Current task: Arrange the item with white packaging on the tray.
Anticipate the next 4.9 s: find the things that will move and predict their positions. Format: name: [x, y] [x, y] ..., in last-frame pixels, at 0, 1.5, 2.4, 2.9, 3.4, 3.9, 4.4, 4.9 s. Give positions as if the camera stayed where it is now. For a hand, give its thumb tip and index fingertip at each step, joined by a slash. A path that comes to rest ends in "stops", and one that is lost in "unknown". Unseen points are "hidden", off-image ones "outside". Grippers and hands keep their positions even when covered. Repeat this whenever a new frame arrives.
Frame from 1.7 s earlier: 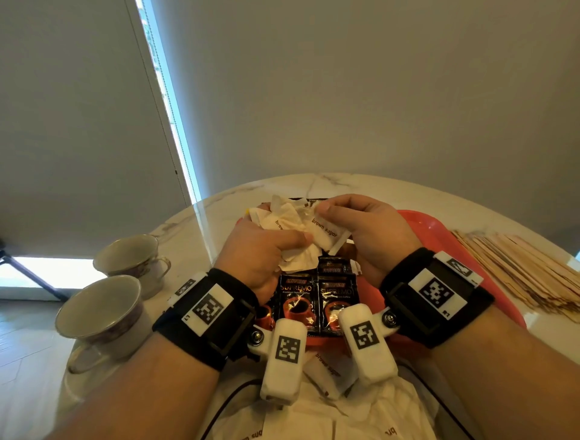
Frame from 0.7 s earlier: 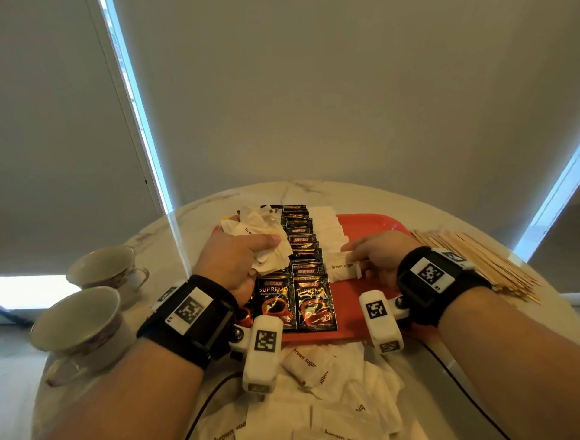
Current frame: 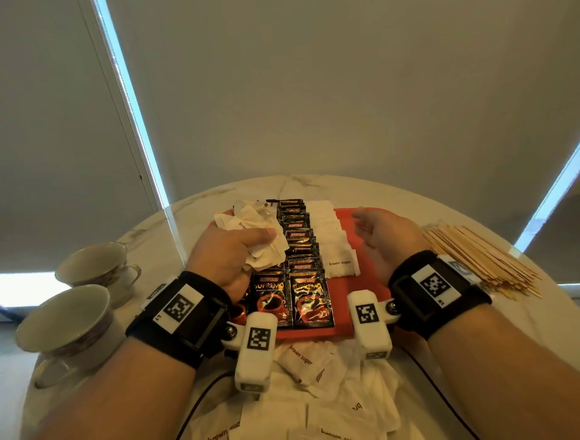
bunch of white sugar packets: [255, 230] [251, 227] [243, 219] [239, 214] [247, 220] [248, 221] [255, 224] [251, 226]
white brown-sugar packet: hidden [278, 217] [279, 222] [277, 212] [343, 246] [342, 273] stops
left hand: [275, 235]/[263, 211] [263, 224]/[260, 206] [261, 216]/[263, 201] [264, 219]/[256, 202] [264, 224]/[253, 207] [265, 226]/[257, 210] [270, 228]/[266, 212] [277, 231]/[274, 217]
right hand: [354, 214]/[349, 216] [287, 215]/[292, 218] [282, 215]/[282, 214] [277, 216]/[284, 214] [356, 246]/[354, 245] [352, 266]/[354, 270] [334, 235]/[334, 238] [303, 227]/[313, 227]

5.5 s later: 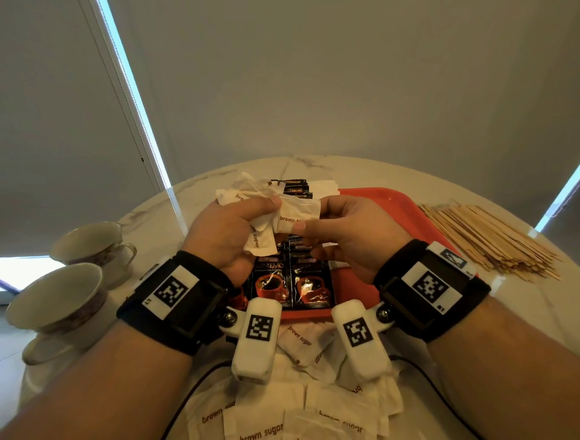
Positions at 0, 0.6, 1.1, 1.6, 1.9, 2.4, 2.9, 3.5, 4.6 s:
bunch of white sugar packets: [250, 205] [250, 204] [246, 203] [250, 205] [251, 207] [268, 222] [253, 214] [255, 211] [258, 213]
white brown-sugar packet: [297, 216] [346, 237] [345, 261] [344, 263] [344, 262] [344, 262] [344, 262] [344, 262] hidden
white brown-sugar packet: hidden hidden hidden hidden hidden [291, 202] [300, 204] [296, 206] [354, 263]
left hand: [281, 204]/[277, 195] [278, 205]/[272, 199] [272, 204]/[268, 200] [275, 205]/[269, 195] [276, 204]/[271, 197] [285, 215]/[293, 202] [274, 186]/[279, 195] [289, 200]/[290, 199] [283, 203]/[279, 204]
right hand: [295, 227]/[298, 218] [364, 239]/[362, 237] [362, 263]/[362, 258] [352, 238]/[353, 239] [362, 196]/[364, 202] [301, 194]/[299, 199] [311, 191]/[308, 194] [304, 202]/[298, 202] [368, 259]/[367, 255]

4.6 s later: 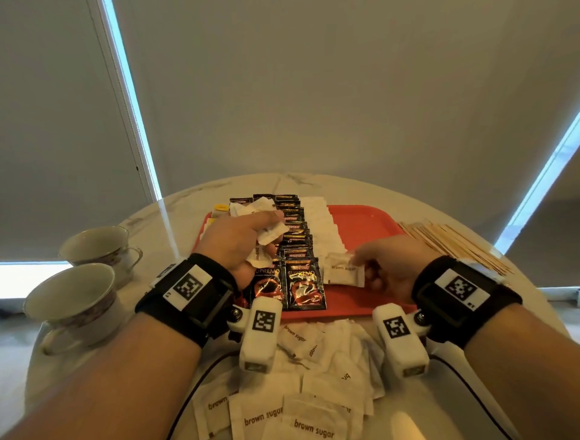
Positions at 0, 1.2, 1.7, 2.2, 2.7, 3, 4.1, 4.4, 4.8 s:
bunch of white sugar packets: [259, 223] [270, 235] [266, 237] [266, 243] [256, 231] [256, 238] stops
white brown-sugar packet: hidden hidden [294, 221] [301, 231] [348, 276] [344, 285] hidden hidden [339, 288]
white brown-sugar packet: hidden hidden hidden hidden hidden hidden [299, 231] [298, 234] [295, 243]
left hand: [283, 215]/[278, 216] [280, 227]/[281, 215] [294, 222]/[286, 208] [289, 219]/[284, 214] [267, 212]/[269, 207] [267, 214]/[270, 210] [270, 220]/[267, 202] [289, 239]/[276, 217] [280, 225]/[272, 224]
right hand: [354, 267]/[353, 264] [324, 241]/[323, 252] [306, 219]/[306, 225] [313, 226]/[310, 224] [360, 269]/[355, 265] [351, 280]/[348, 273] [297, 236]/[297, 230] [297, 240]/[293, 230] [302, 246]/[302, 237]

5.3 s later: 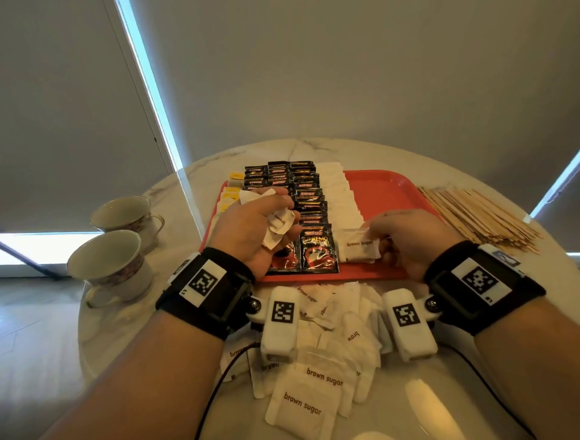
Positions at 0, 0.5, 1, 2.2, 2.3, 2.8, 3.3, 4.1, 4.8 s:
bunch of white sugar packets: [274, 220] [276, 223] [273, 213] [273, 219] [278, 221] [270, 220] [269, 221] [267, 206] [270, 183]
white brown-sugar packet: [357, 244] [356, 254] [354, 256] [354, 256] [354, 256] hidden hidden hidden hidden
white brown-sugar packet: hidden hidden [298, 205] [313, 215] [321, 214] [360, 257] [355, 255] stops
left hand: [291, 201]/[288, 193] [282, 208]/[286, 193] [296, 204]/[290, 190] [302, 199]/[296, 200] [304, 200]/[298, 202] [291, 195]/[289, 196] [291, 197]/[288, 197] [275, 188]/[280, 184] [286, 168]/[291, 166]
right hand: [368, 239]/[363, 237] [363, 244]/[365, 235] [305, 208]/[313, 214] [323, 214]/[319, 209] [335, 213]/[329, 206] [361, 242]/[348, 242] [372, 197]/[367, 194] [377, 156]/[373, 174] [295, 172]/[296, 173]

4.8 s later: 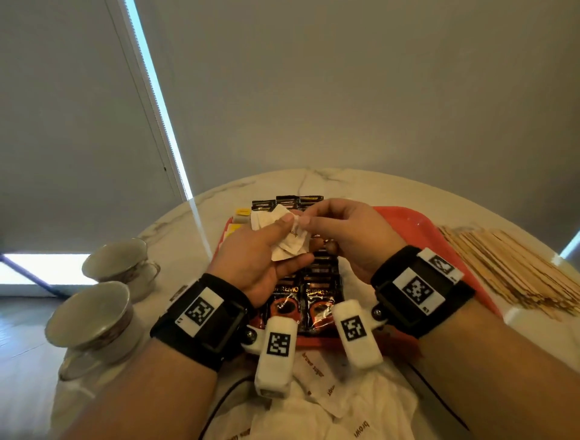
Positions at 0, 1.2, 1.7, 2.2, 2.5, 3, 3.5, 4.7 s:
bunch of white sugar packets: [275, 231] [257, 227] [258, 230] [258, 232] [260, 232] [267, 227] [254, 222] [258, 227]
white brown-sugar packet: [294, 232] [308, 211] [344, 211] [370, 211] [366, 208] [366, 207] [366, 206] hidden
white brown-sugar packet: hidden hidden hidden hidden hidden [284, 224] [299, 215] [376, 210]
left hand: [292, 215]/[298, 213] [283, 222]/[278, 217] unknown
right hand: [301, 220]/[303, 220] [319, 218]/[317, 210] unknown

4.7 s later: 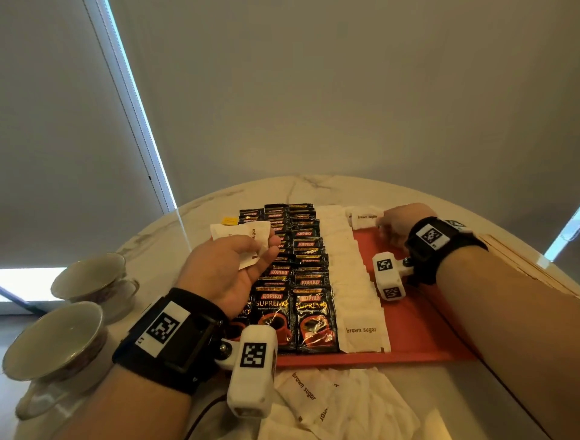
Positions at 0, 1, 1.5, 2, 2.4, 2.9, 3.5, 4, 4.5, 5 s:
bunch of white sugar packets: [245, 238] [248, 240] [245, 233] [260, 237] [254, 235] [254, 241] [255, 244] [258, 243] [255, 238] [248, 238]
white brown-sugar packet: hidden [273, 240] [292, 242] [300, 242] [298, 246] [326, 220] [363, 222] [362, 224] [359, 224] [356, 224]
left hand: [259, 244]/[256, 227] [269, 238]/[269, 229] [268, 232]/[274, 225] [298, 252]/[289, 237] [284, 235]/[280, 232] [274, 231]/[277, 228] [262, 242]/[270, 230] [265, 239]/[269, 227] [288, 238]/[281, 230] [272, 223]/[274, 227]
right hand: [380, 219]/[383, 220] [360, 213]/[355, 216] [300, 247]/[300, 243] [305, 247]/[300, 238] [311, 235]/[307, 238] [336, 234]/[341, 224] [374, 224]/[376, 218] [368, 231]/[366, 236] [307, 221]/[300, 232] [299, 251]/[301, 251]

